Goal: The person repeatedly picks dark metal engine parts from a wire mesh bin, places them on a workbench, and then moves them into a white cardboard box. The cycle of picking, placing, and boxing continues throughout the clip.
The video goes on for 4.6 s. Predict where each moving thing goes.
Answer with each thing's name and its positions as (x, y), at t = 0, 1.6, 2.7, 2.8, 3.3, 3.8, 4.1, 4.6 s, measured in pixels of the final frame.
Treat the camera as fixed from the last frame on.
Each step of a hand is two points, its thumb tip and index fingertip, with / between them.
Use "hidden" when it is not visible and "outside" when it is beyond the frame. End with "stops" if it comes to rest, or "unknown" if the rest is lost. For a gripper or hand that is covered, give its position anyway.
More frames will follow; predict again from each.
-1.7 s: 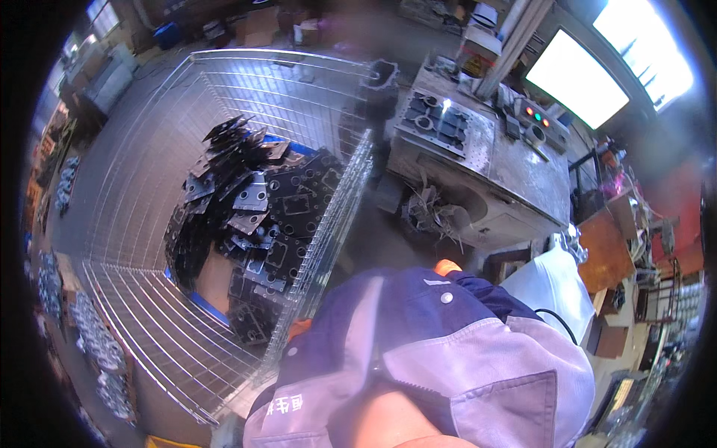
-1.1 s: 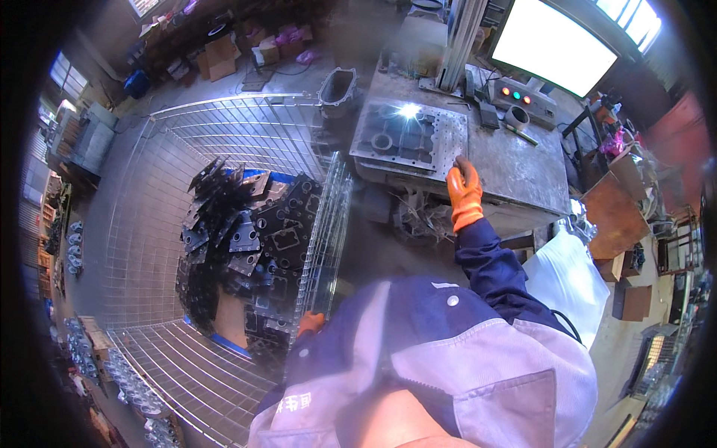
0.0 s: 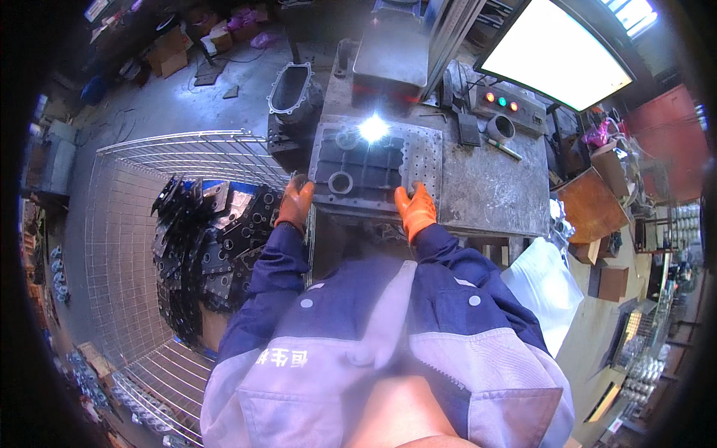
dark metal cover plate with two round ports: (358, 166) (497, 200) hidden hidden hidden (495, 201) stops
dark metal cover plate with two round ports: hidden hidden (262, 260) (265, 261) (259, 280) (239, 269) (301, 224) (363, 173)
left hand: (310, 184)/(304, 177) (475, 192)/(463, 193) (255, 267)/(249, 249) (253, 266)/(251, 257) (258, 282)/(260, 284) (227, 281)/(213, 272) (259, 235)/(265, 234) (316, 179)/(310, 185)
right hand: (399, 189)/(416, 183) (518, 232)/(520, 228) (371, 295)/(380, 292) (353, 298)/(360, 294) (269, 275)/(281, 287) (262, 278)/(260, 273) (331, 225)/(324, 219) (396, 171)/(414, 172)

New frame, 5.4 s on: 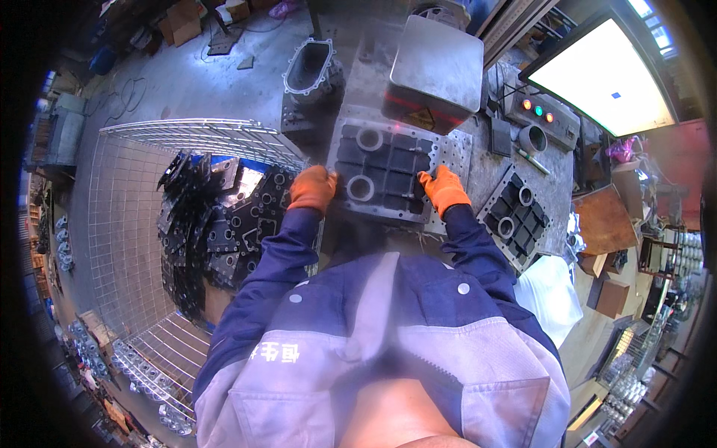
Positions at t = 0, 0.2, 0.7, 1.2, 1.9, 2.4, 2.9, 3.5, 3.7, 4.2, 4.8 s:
dark metal cover plate with two round ports: (514, 216) (514, 216) (514, 216) (514, 216) (514, 216) (514, 216) (518, 221) (493, 252) (504, 308) (445, 440) outside
left hand: (334, 172)/(321, 177) (338, 171)/(322, 176) (337, 169)/(322, 172) (330, 171)/(318, 173) (330, 168)/(313, 149) (437, 254)/(455, 241) (495, 226)/(507, 225) (511, 210)/(523, 202) (544, 280)/(552, 270) (455, 446)/(453, 444) outside
right hand: (422, 172)/(437, 174) (424, 169)/(436, 168) (424, 173)/(438, 172) (423, 173)/(435, 171) (490, 162)/(499, 147) (435, 311)/(433, 318) (360, 370)/(355, 371) (372, 368)/(366, 364) (347, 360)/(343, 357) (422, 418)/(427, 419) outside

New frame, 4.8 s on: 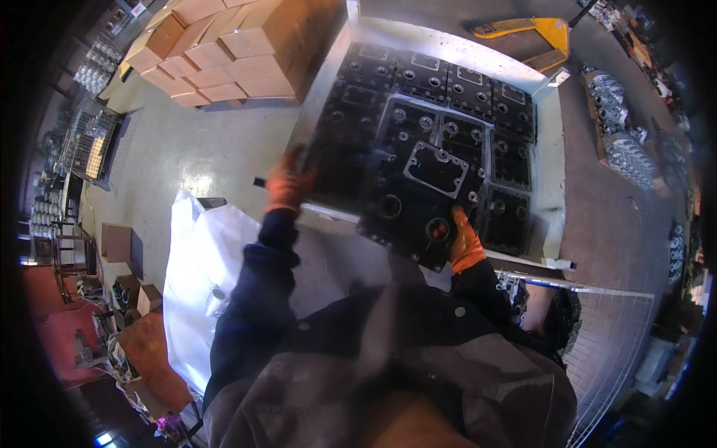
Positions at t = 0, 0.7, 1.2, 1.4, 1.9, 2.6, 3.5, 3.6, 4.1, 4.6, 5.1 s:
dark metal cover plate with two round ports: (420, 202) (406, 124) (408, 133) (409, 125) (412, 131) (464, 146) (464, 146) (464, 146) (464, 146) (464, 146) hidden
left hand: (315, 159)/(301, 147) (255, 193)/(251, 189) (256, 192)/(252, 187) (256, 191)/(252, 186) (260, 189)/(255, 186) (258, 179)/(256, 179) (457, 259)/(469, 251) (458, 294)/(468, 290) (463, 343)/(470, 338) (493, 322)/(496, 314) (493, 319)/(492, 311)
right hand: (458, 209)/(444, 206) (426, 128)/(423, 121) (424, 139)/(434, 134) (396, 150)/(397, 125) (396, 154)/(391, 136) (452, 222)/(450, 213) (409, 381)/(400, 380) (391, 390)/(382, 388) (358, 385)/(350, 382) (393, 401)/(381, 398) (415, 406)/(407, 404)

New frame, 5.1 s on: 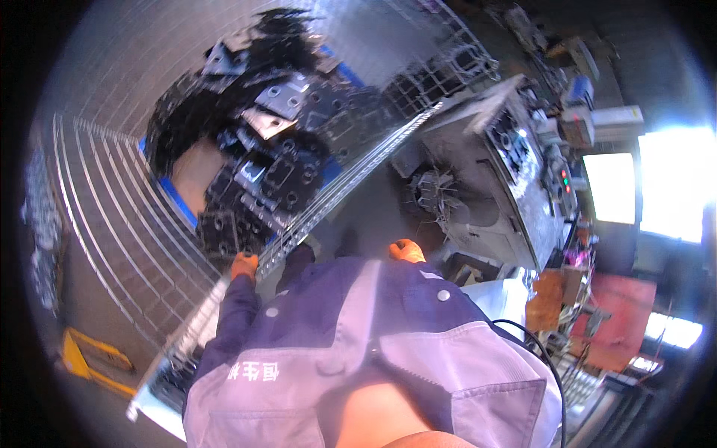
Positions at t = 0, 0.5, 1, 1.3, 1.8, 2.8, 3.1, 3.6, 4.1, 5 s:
left hand: (253, 255)/(249, 255) (277, 230)/(272, 230) (301, 241)/(288, 241) (312, 222)/(303, 224) (321, 184)/(313, 188) (309, 187)/(302, 188) (295, 186)/(292, 186) (318, 170)/(311, 167) (302, 176)/(301, 173) (307, 167)/(299, 165)
right hand: (389, 248)/(393, 246) (557, 165)/(576, 167) (585, 158)/(595, 149) (581, 156)/(593, 151) (583, 122)/(593, 119) (587, 127)/(595, 121) (591, 151)/(601, 145) (588, 167)/(600, 160) (588, 167)/(598, 159) (578, 169)/(588, 157)

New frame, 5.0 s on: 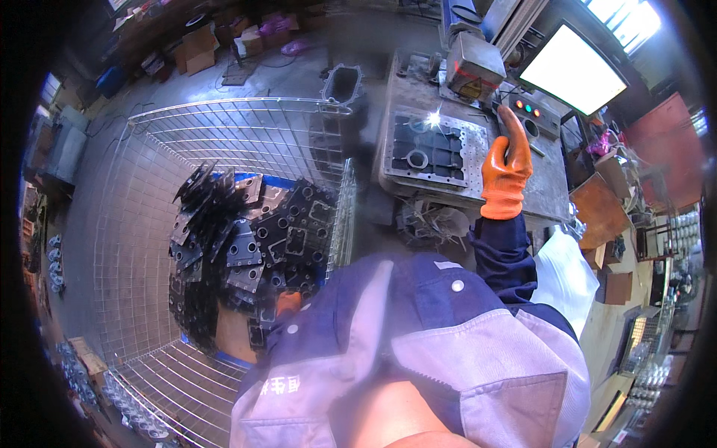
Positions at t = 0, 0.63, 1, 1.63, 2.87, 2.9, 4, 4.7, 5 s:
left hand: (296, 294)/(292, 294) (296, 291)/(296, 291) (301, 298)/(298, 294) (304, 291)/(301, 289) (385, 159)/(365, 154) (386, 159)/(365, 152) (397, 170)/(372, 162) stops
right hand: (504, 138)/(502, 112) (507, 138)/(510, 118) (514, 135)/(525, 117) (465, 142)/(487, 115) (457, 168)/(464, 169) (457, 167)/(464, 169) (452, 162)/(460, 168) stops

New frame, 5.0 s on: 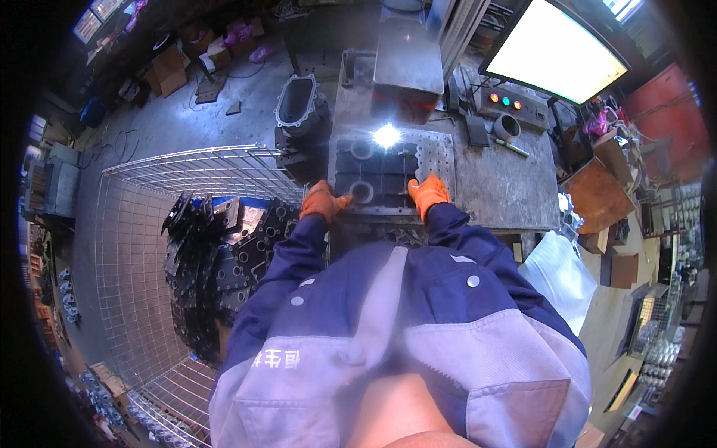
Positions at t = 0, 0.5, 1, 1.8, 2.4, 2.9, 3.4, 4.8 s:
dark metal cover plate with two round ports: (375, 172) (376, 174) (423, 185) (506, 202) stops
dark metal cover plate with two round ports: (260, 314) (260, 314) (260, 314) (260, 314) (278, 265) (275, 271) (248, 293) (376, 171)
left hand: (348, 198)/(327, 190) (348, 202)/(327, 194) (379, 190)/(373, 189) (402, 217)/(389, 195) (281, 272)/(265, 265) (299, 279)/(296, 276) (255, 299)/(250, 297) (336, 186)/(325, 195)
right hand: (414, 179)/(427, 183) (414, 179)/(428, 185) (463, 195)/(457, 204) (530, 231)/(527, 237) (385, 301)/(391, 300) (299, 276)/(310, 276) (281, 283)/(281, 280) (420, 166)/(431, 172)

